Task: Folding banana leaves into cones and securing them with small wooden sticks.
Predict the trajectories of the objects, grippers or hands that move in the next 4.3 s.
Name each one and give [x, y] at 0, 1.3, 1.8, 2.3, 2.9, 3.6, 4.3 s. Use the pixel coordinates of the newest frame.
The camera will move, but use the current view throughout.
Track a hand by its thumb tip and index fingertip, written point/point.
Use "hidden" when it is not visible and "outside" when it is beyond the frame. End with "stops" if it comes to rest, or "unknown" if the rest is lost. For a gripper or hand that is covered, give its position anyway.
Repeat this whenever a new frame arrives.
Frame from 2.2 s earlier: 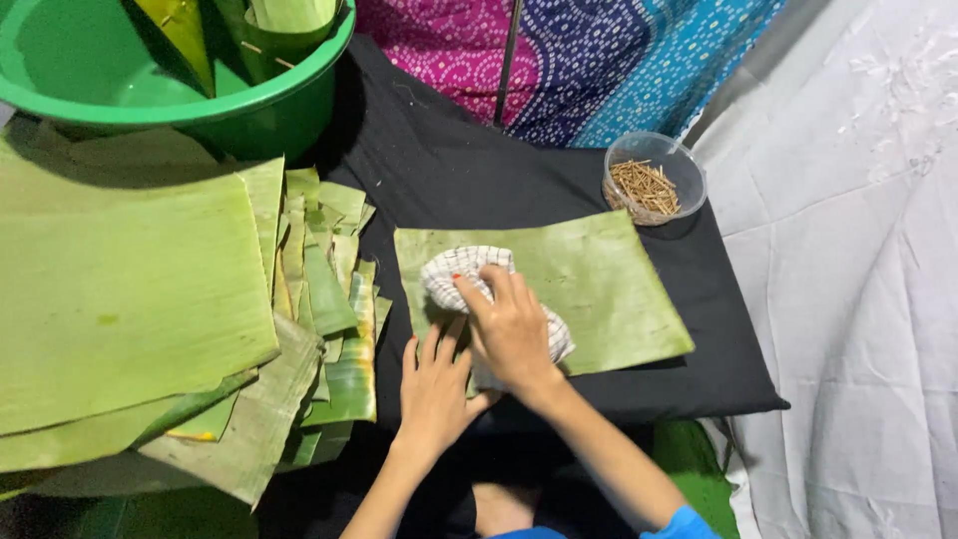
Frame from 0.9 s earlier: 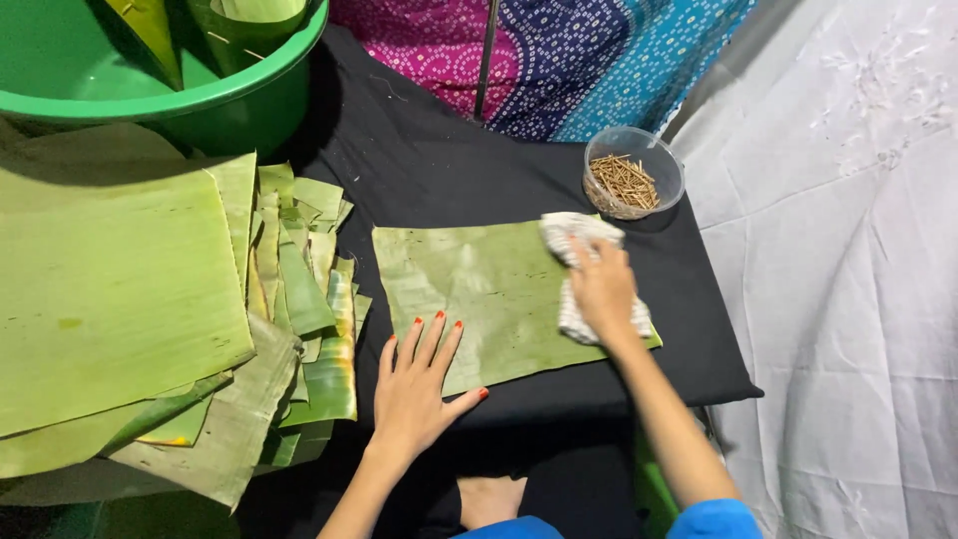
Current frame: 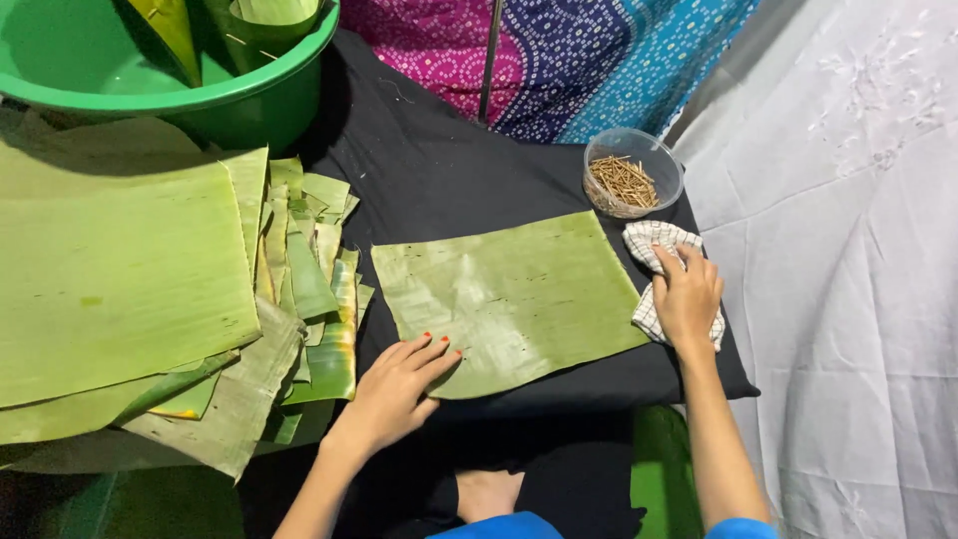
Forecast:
white checkered cloth: [666, 275] [667, 296] stops
banana leaf sheet: [506, 302] [508, 314] [510, 328] [497, 318] [520, 290] [477, 262] [488, 264]
left hand: [431, 399]/[455, 351] [447, 279]/[478, 290] [492, 332]/[495, 307] [496, 291]/[496, 264] [516, 299]/[521, 276] [507, 276]/[512, 306] [521, 291]/[500, 267]
right hand: [661, 280]/[658, 250] [566, 370]/[538, 345] [515, 373]/[532, 260] [525, 353]/[521, 258] [538, 333]/[561, 254] [502, 363]/[551, 262] [487, 371]/[511, 285]

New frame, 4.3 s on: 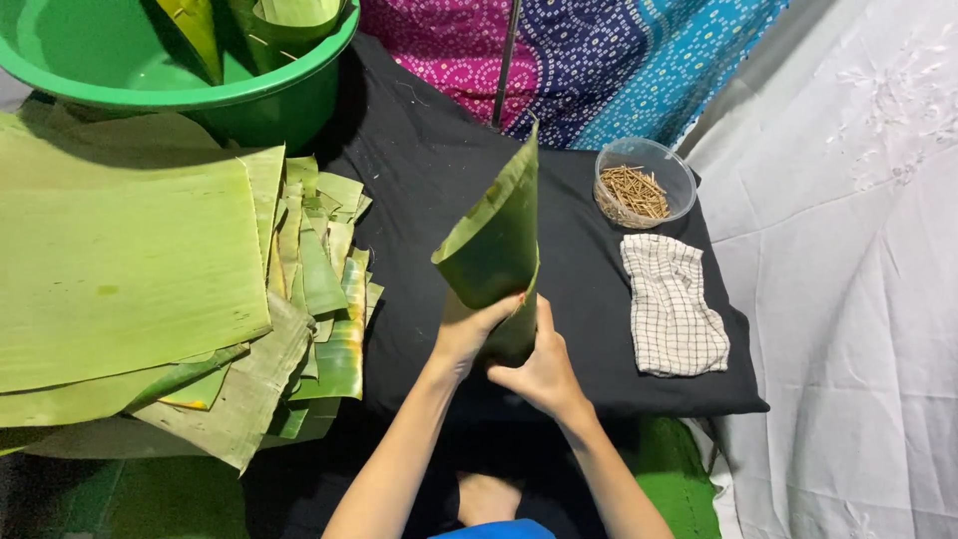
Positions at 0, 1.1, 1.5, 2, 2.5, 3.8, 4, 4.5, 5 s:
banana leaf sheet: [497, 260] [485, 250] [474, 250] [474, 241] [496, 267] [595, 233] [601, 227] [587, 217] [586, 218]
left hand: [528, 292]/[508, 269] [540, 318]/[526, 278] [539, 316]/[528, 285] [518, 312]/[455, 224] [526, 332]/[504, 316] [621, 274]/[604, 257] [614, 245]/[598, 230] [601, 239]/[585, 225] [603, 236]/[587, 224]
right hand: [492, 371]/[518, 288] [493, 356]/[500, 342] [492, 343]/[506, 325] [506, 335]/[525, 320] [521, 335]/[542, 320] [614, 303]/[637, 265] [680, 233]/[663, 216] [621, 206]/[618, 201] [652, 189]/[646, 179]

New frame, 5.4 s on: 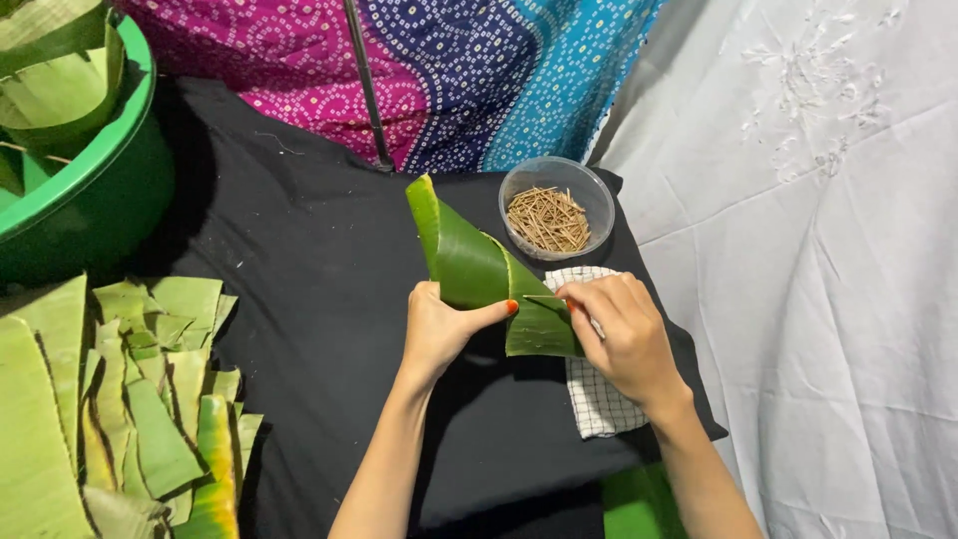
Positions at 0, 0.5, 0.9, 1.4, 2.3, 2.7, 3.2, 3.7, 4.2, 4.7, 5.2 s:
banana leaf sheet: [488, 279] [473, 291] [470, 297] [472, 302] [484, 320] [483, 330] [482, 340] [473, 336] [469, 337] [468, 338] [468, 345]
small wooden stick: [542, 296] [521, 317] [521, 325] [521, 331] [519, 346] [518, 344] [513, 360] [508, 348] [503, 357] [501, 355] [488, 383]
left hand: [516, 304]/[496, 292] [508, 319]/[486, 303] [509, 329]/[486, 312] [509, 333]/[488, 317] [508, 361]/[488, 332] [500, 374]/[488, 346] [498, 391]/[483, 356] [489, 384]/[472, 353] [481, 383]/[465, 356] stops
right hand: [571, 298]/[558, 290] [547, 322]/[541, 316] [538, 323]/[539, 320] [533, 326]/[540, 329] [536, 339]/[530, 340] [530, 334]/[524, 337] [521, 351]/[516, 351] [520, 324]/[516, 307] [503, 337]/[502, 321] [509, 327]/[501, 326] [505, 357]/[501, 349]

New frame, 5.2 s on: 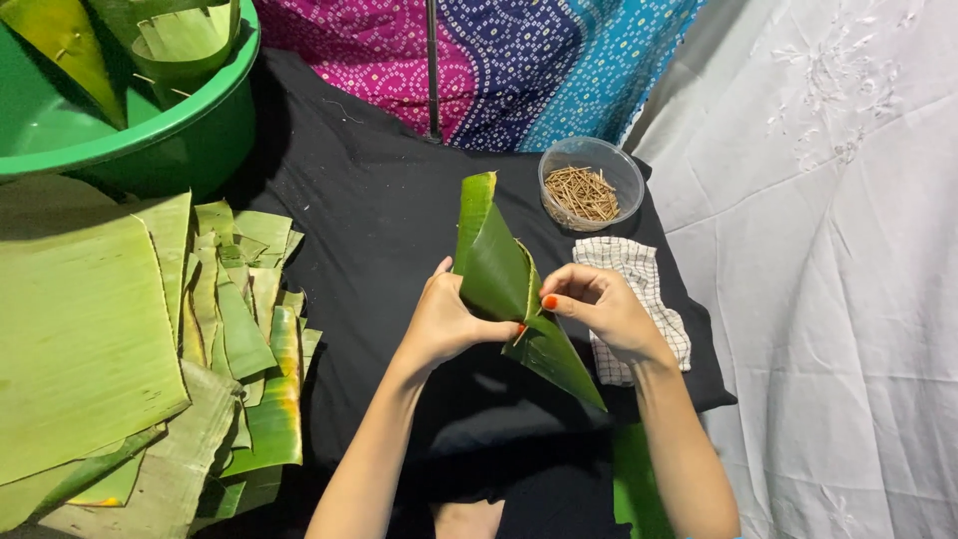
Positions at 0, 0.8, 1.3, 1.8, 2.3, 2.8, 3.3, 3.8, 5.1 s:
banana leaf sheet: [510, 292] [491, 279] [490, 279] [481, 283] [446, 285] [406, 208] outside outside [203, 52]
small wooden stick: [527, 326] [517, 330] [514, 324] [513, 326] [493, 325] hidden hidden hidden hidden
left hand: [522, 332]/[508, 306] [512, 313]/[495, 275] [504, 310]/[458, 264] [495, 327]/[481, 286] [468, 332]/[451, 290] [413, 336]/[413, 297] [440, 329]/[437, 304] [444, 330]/[440, 309] [200, 134]/[200, 102]
right hand: [544, 303]/[540, 298] [517, 335]/[534, 261] [505, 337]/[531, 268] [510, 343]/[521, 283] [489, 347]/[494, 286] [444, 277]/[442, 220] [194, 65]/outside [166, 11]/outside [217, 99]/[239, 43]

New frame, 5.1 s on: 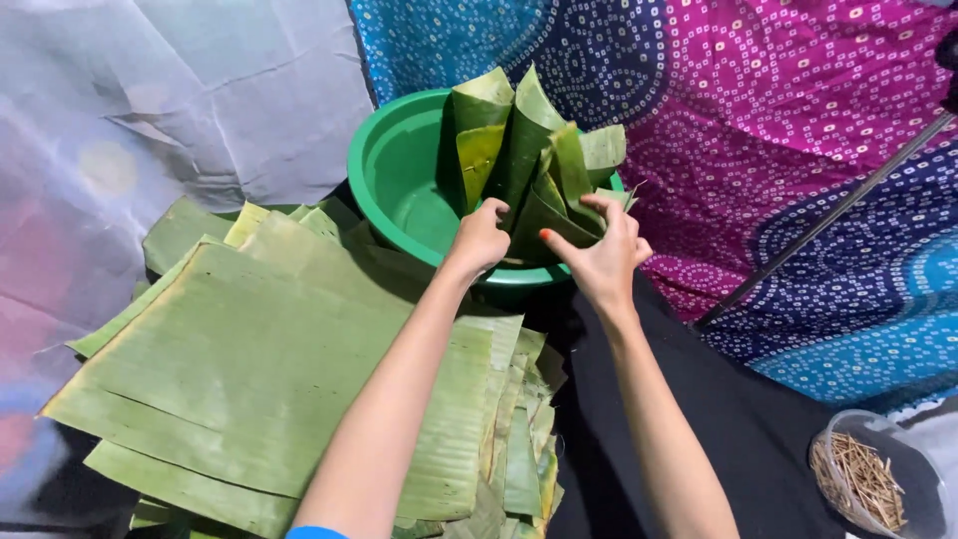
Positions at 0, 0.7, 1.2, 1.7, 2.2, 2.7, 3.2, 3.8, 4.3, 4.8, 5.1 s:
banana leaf sheet: [560, 202] [572, 236] stops
banana leaf sheet: [269, 382] [269, 382] [304, 411] [308, 439] [381, 432] [549, 511] outside outside stops
left hand: [495, 238]/[506, 212] [330, 307]/[321, 254] [179, 342]/[128, 312] [157, 360]/[135, 355] [238, 338]/[210, 329] [386, 382]/[377, 361] [560, 506]/[555, 485] [540, 501]/[535, 481] [545, 507]/[540, 487] [545, 516]/[547, 475] [551, 511]/[555, 478]
right hand: [540, 233]/[582, 199] [536, 382]/[534, 368] [459, 433]/[493, 440] [504, 421]/[505, 435] [574, 439]/[562, 428] outside/[704, 526] outside outside outside outside [648, 529]/[640, 492]

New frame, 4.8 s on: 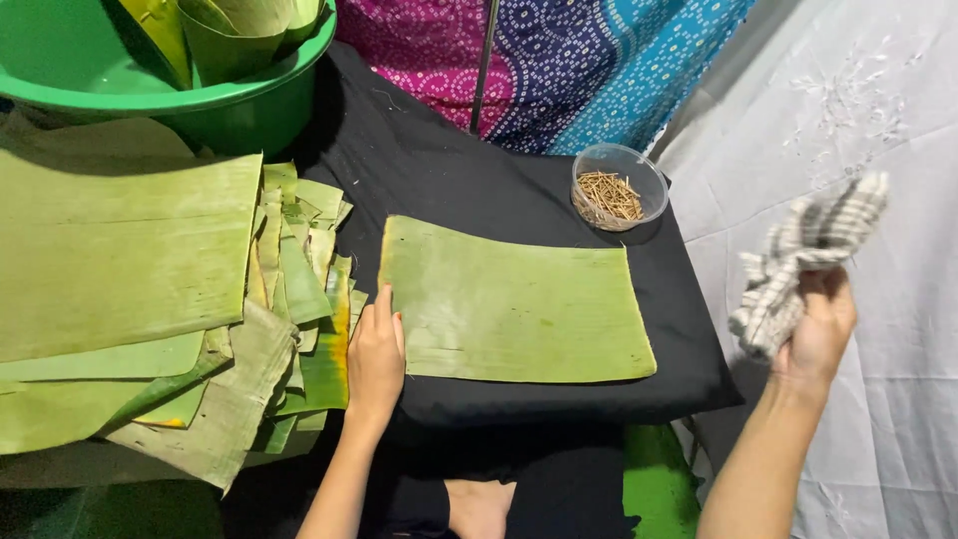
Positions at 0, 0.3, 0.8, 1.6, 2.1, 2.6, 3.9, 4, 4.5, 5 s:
white checkered cloth: [801, 262] [466, 295] [591, 270] [521, 283] [544, 279] [607, 278] [658, 279] [583, 285] [657, 282] [773, 299]
left hand: [397, 320]/[384, 288] [401, 314]/[395, 290] [398, 315]/[392, 288] [400, 320]/[389, 291] [403, 324]/[391, 294] [402, 322]/[395, 293] [398, 316]/[391, 290] [399, 315]/[392, 290] [396, 317]/[391, 291] [383, 376]/[406, 317]
right hand: [807, 278]/[818, 251] [477, 289]/[464, 267] [553, 264]/[567, 265] [493, 276]/[499, 256] [517, 253]/[519, 271] [558, 265]/[568, 280] [604, 278]/[603, 268] [544, 276]/[540, 264] [604, 282]/[604, 275] [673, 331]/[661, 306]

